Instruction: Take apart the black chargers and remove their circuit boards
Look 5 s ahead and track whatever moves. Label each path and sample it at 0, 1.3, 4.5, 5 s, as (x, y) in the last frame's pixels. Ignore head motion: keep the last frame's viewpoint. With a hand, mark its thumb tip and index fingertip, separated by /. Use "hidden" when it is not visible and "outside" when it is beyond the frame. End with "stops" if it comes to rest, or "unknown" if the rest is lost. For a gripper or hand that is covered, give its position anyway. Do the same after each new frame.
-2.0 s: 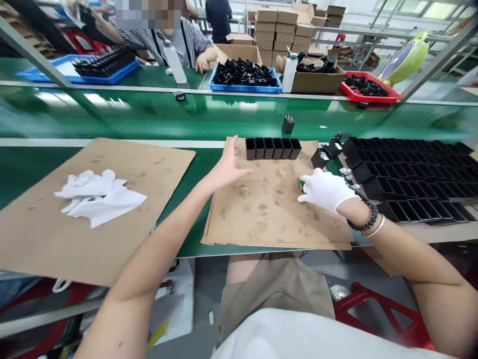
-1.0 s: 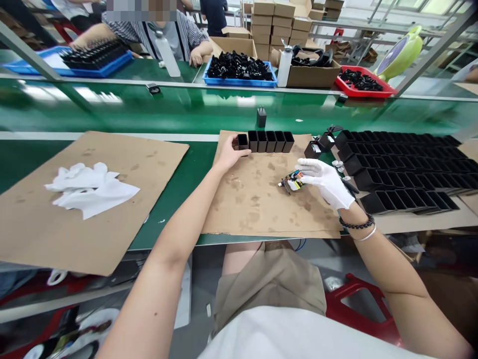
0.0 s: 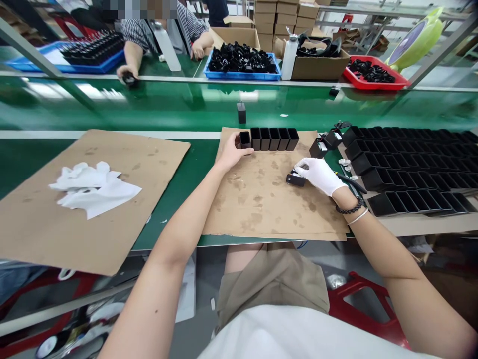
black charger shell: (245, 140) (247, 143) (282, 224) (282, 220)
left hand: (252, 150)/(244, 131) (254, 160)/(241, 128) (300, 238)/(305, 200) (301, 233)/(305, 199)
right hand: (296, 169)/(294, 172) (298, 186)/(294, 179) unknown

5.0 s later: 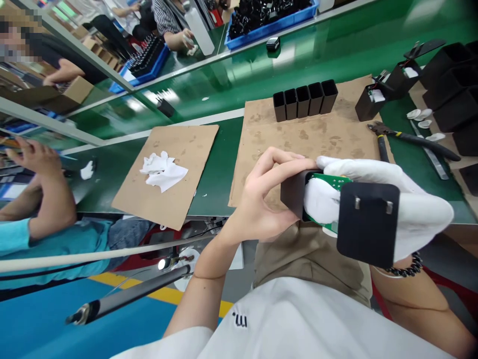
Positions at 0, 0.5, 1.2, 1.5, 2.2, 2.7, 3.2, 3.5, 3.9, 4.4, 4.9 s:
black charger shell: (294, 194) (288, 192) (291, 193) (293, 202) (289, 203) (293, 183) (306, 182) (307, 178) (300, 178) (302, 176) (311, 168)
green circuit board with black plug cap: hidden (309, 198) (312, 198) (309, 191) (304, 182) (302, 177) hidden hidden hidden hidden hidden
left hand: (320, 211)/(326, 168) (305, 203)/(308, 166) (310, 208)/(314, 170) (330, 242)/(321, 177) (326, 238)/(314, 178) (312, 192)/(294, 171) (307, 201)/(315, 165) (299, 181)/(315, 162) (296, 185)/(308, 159) (265, 173)/(257, 153) (267, 176)/(266, 163)

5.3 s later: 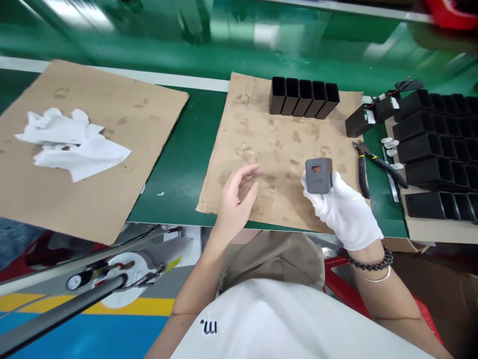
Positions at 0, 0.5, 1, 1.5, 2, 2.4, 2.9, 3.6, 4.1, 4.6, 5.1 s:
black charger shell: (319, 176) (318, 176) (287, 199) (264, 209) (282, 191) (281, 190) (294, 193) (249, 197) (244, 197) (278, 197) (273, 197)
green circuit board with black plug cap: hidden hidden hidden (264, 205) (287, 183) (286, 182) (303, 190) (283, 146) (205, 140) stops
black and yellow pliers: (370, 163) (370, 163) (370, 163) (370, 163) (366, 183) (324, 204) (326, 205) (314, 163) (267, 151) (372, 186) (372, 186)
left hand: (256, 183)/(259, 168) (257, 185)/(262, 172) (287, 208)/(290, 178) (278, 193)/(276, 197) (294, 206)/(277, 173) (284, 199)/(277, 172) (287, 200)/(294, 182) (268, 204)/(252, 184) (265, 201)/(247, 186) (293, 202)/(279, 185) (287, 201)/(275, 187)
right hand: (325, 173)/(317, 172) (326, 179)/(318, 175) (285, 202)/(303, 189) (353, 186)/(384, 153) (369, 201)/(356, 179) (339, 226)/(323, 192) (337, 218)/(320, 198) (309, 184)/(312, 180) (264, 159)/(268, 163) (383, 72)/(386, 61) (352, 67)/(347, 55)

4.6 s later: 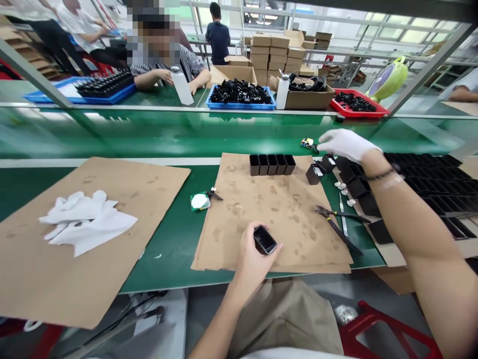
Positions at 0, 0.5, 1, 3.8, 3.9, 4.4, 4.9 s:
black charger shell: (264, 240) (260, 241) (261, 239) (281, 283) (282, 283) (275, 252) (278, 245)
green circuit board with black plug cap: (308, 145) (291, 132) (281, 228) (307, 272) (305, 270) (291, 253) (283, 244)
left hand: (276, 243)/(263, 230) (271, 243)/(260, 232) (276, 249)/(257, 228) (310, 306)/(308, 255) (310, 304)/(308, 255) (299, 268)/(291, 232) (296, 261)/(280, 231)
right hand: (315, 146)/(316, 140) (298, 144)/(293, 138) (300, 215)/(286, 205) (325, 338)/(298, 304) (318, 321)/(297, 305) (291, 267)/(278, 255) (296, 240)/(290, 220)

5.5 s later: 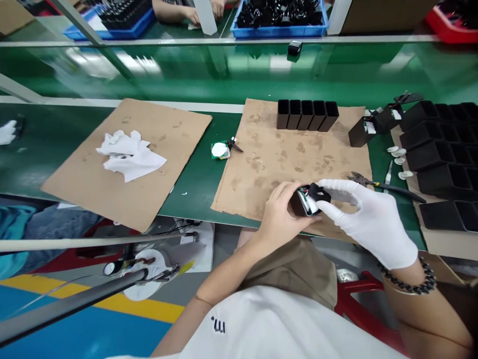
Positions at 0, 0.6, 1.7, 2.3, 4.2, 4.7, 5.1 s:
black charger shell: (303, 201) (299, 191) (300, 192) (301, 193) (304, 136) (255, 41) (314, 73)
green circuit board with black plug cap: (311, 198) (305, 191) hidden hidden hidden hidden hidden
left hand: (322, 215)/(310, 186) (298, 202)/(302, 184) (274, 191)/(278, 183) (286, 188)/(293, 182) unknown
right hand: (319, 200)/(317, 184) (300, 203)/(300, 187) (304, 201)/(301, 192) (304, 200)/(298, 191) (341, 159)/(313, 161) (360, 85)/(347, 93) (323, 65)/(332, 68)

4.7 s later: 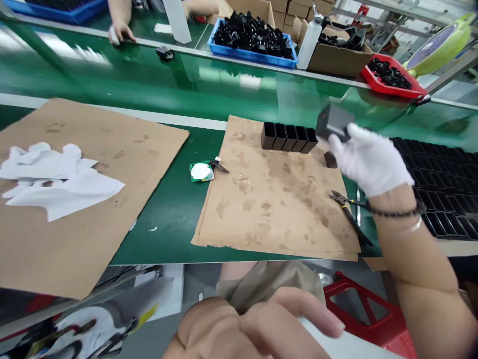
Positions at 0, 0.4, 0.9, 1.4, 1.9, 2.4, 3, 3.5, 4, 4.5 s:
black and yellow pliers: (349, 208) (349, 208) (349, 208) (349, 208) (349, 208) (349, 208) (347, 207) (346, 206) (355, 194) (368, 193)
black charger shell: (310, 140) (310, 140) (310, 140) (314, 144) (293, 196) (296, 196) (279, 174) (304, 183) (304, 183) hidden
black charger with loose plug cap: (331, 159) (331, 159) (331, 159) (331, 159) (331, 159) (337, 156) (309, 164) (310, 167) (319, 169) (304, 170)
right hand: (340, 122)/(329, 127) (300, 95)/(308, 100) (323, 125)/(321, 112) (310, 156)/(307, 139) (285, 209)/(287, 171) (339, 160)/(346, 150) (311, 170)/(315, 147) (360, 222)/(348, 189) (362, 211)/(351, 188) (388, 184)/(345, 168)

